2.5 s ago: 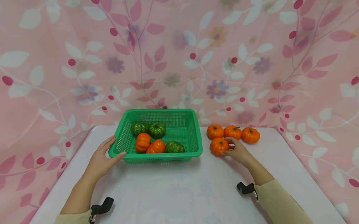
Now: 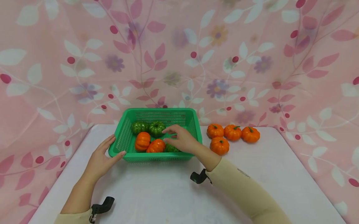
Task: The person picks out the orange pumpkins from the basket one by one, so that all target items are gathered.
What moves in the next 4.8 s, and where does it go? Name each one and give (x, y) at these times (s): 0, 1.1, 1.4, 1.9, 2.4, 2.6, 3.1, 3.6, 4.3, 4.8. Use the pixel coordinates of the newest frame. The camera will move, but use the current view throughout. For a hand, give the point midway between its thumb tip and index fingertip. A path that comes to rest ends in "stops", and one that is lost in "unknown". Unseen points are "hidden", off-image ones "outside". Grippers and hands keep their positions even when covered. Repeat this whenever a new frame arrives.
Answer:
small orange pumpkin: (156, 147) (155, 147) (155, 147) (156, 146) (163, 133) (172, 127) (206, 127) (238, 134) (252, 150) (253, 153)
right hand: (161, 138) (152, 145) (152, 145) (154, 142) (164, 128) (174, 123) (209, 124) (242, 131) (252, 148) (253, 150)

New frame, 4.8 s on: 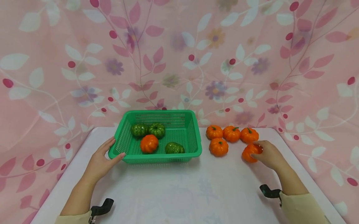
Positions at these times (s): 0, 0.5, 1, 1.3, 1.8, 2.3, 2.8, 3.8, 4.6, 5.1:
small orange pumpkin: (252, 153) (246, 151) (243, 148) (242, 148) (241, 151) (239, 151) (240, 151) (238, 149) stops
right hand: (251, 151) (244, 147) (240, 147) (239, 147) (237, 148) (235, 147) (241, 149) (240, 148) (244, 138) (231, 128)

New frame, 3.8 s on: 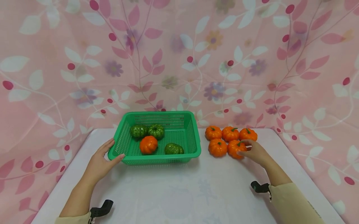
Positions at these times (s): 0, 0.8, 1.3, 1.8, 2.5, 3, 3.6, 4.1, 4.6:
right hand: (239, 148) (243, 139) (230, 128) (201, 124) (158, 132) (148, 139) (147, 140) (147, 143) (148, 139)

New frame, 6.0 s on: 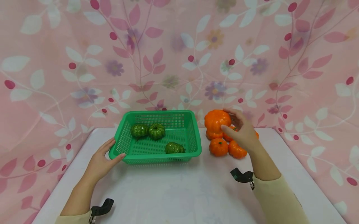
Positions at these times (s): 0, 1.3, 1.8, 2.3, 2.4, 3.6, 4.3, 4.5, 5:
small orange pumpkin: (217, 121) (266, 148) (266, 152) (260, 150) (260, 150) (258, 150) stops
right hand: (221, 118) (264, 143) (260, 147) (258, 146) stops

